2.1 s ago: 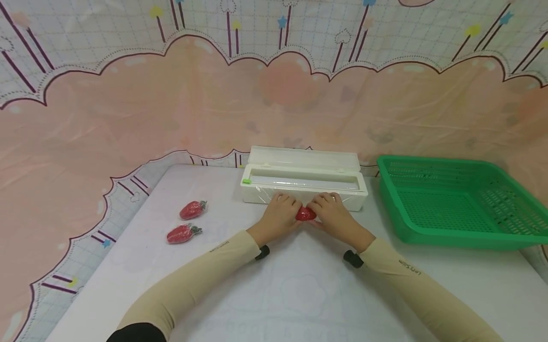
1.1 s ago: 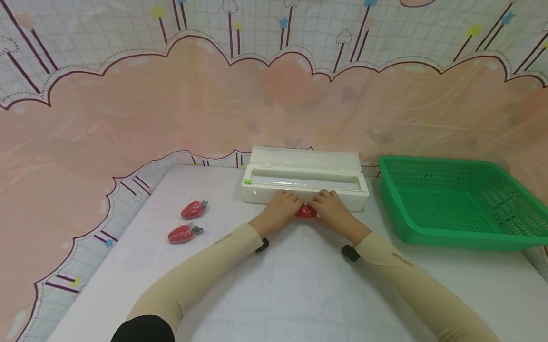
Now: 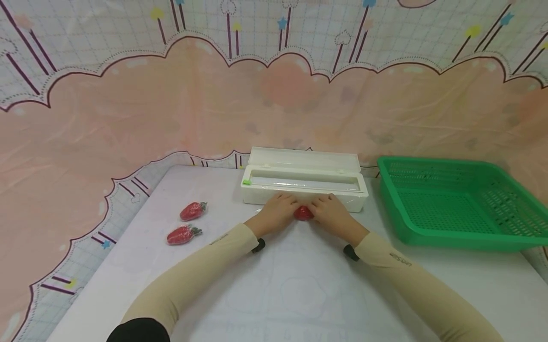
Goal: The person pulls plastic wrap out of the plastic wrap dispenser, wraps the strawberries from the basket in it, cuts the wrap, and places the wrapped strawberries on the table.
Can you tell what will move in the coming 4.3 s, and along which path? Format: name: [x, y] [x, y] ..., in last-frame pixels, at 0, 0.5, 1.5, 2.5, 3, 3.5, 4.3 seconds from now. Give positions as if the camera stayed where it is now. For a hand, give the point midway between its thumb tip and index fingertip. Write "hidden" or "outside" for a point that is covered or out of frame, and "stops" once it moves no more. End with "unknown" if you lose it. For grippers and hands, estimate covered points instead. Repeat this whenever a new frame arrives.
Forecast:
left hand: [293, 209] [269, 197] [247, 186] stops
right hand: [305, 213] [298, 209] [242, 187] [243, 180] [253, 182] [262, 181] [278, 181]

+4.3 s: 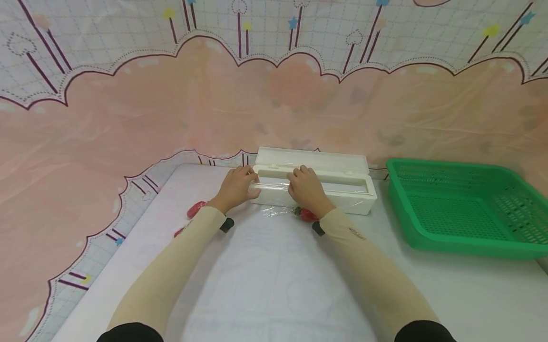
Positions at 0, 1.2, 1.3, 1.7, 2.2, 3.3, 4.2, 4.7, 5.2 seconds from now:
red strawberry: [307, 215] [307, 215] [307, 215] [307, 215] [307, 215] [311, 214] [312, 217] [311, 236] [313, 251]
clear plastic wrap sheet: [295, 207] [295, 207] [295, 207] [295, 207] [295, 207] [311, 211] [313, 211] [313, 225] [314, 244]
left hand: [253, 188] [253, 187] [253, 187] [253, 187] [253, 187] [293, 209] [303, 215] [301, 235] [302, 250]
right hand: [286, 181] [336, 185] [338, 185] [353, 185] [362, 185] [318, 212] [314, 213] [318, 233] [315, 248]

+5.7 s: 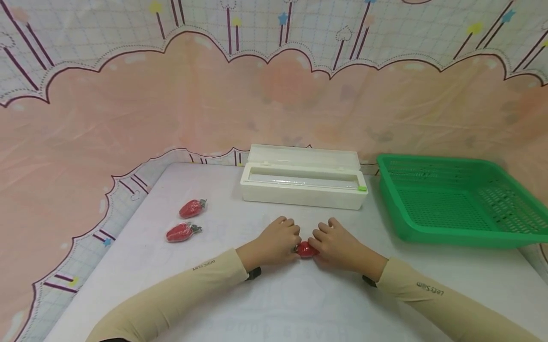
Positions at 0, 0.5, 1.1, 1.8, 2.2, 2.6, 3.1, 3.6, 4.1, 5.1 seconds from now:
red strawberry: [306, 250] [306, 248] [305, 246] [306, 241] [308, 241] [308, 240] [307, 237] [305, 238] [306, 237] [303, 230]
clear plastic wrap sheet: [306, 245] [306, 245] [305, 242] [306, 239] [307, 239] [308, 239] [307, 237] [306, 238] [306, 238] [306, 233]
left hand: [291, 252] [296, 249] [294, 244] [293, 238] [295, 240] [298, 239] [296, 235] [294, 239] [295, 237] [291, 233]
right hand: [308, 248] [307, 249] [305, 245] [305, 243] [307, 242] [305, 240] [305, 238] [304, 235] [304, 236] [309, 248]

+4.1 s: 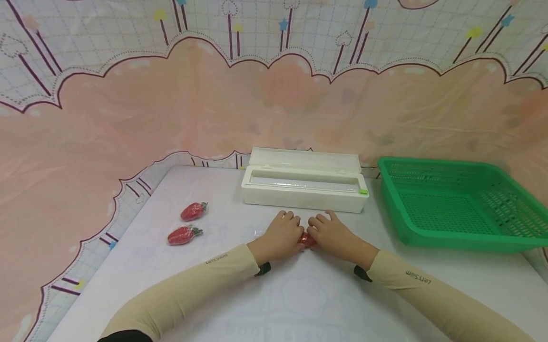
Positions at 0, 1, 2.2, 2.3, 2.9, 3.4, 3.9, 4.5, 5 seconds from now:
red strawberry: [307, 240] [304, 232] [309, 237] [309, 237] [308, 237] [308, 236] [307, 236] [308, 230] [291, 224]
clear plastic wrap sheet: [307, 240] [307, 236] [305, 241] [305, 241] [307, 242] [308, 239] [307, 236] [308, 230] [291, 224]
left hand: [296, 240] [292, 236] [287, 241] [286, 241] [291, 243] [299, 238] [297, 238] [294, 229] [270, 219]
right hand: [305, 239] [310, 251] [311, 237] [312, 236] [309, 237] [307, 244] [305, 234] [311, 228] [292, 223]

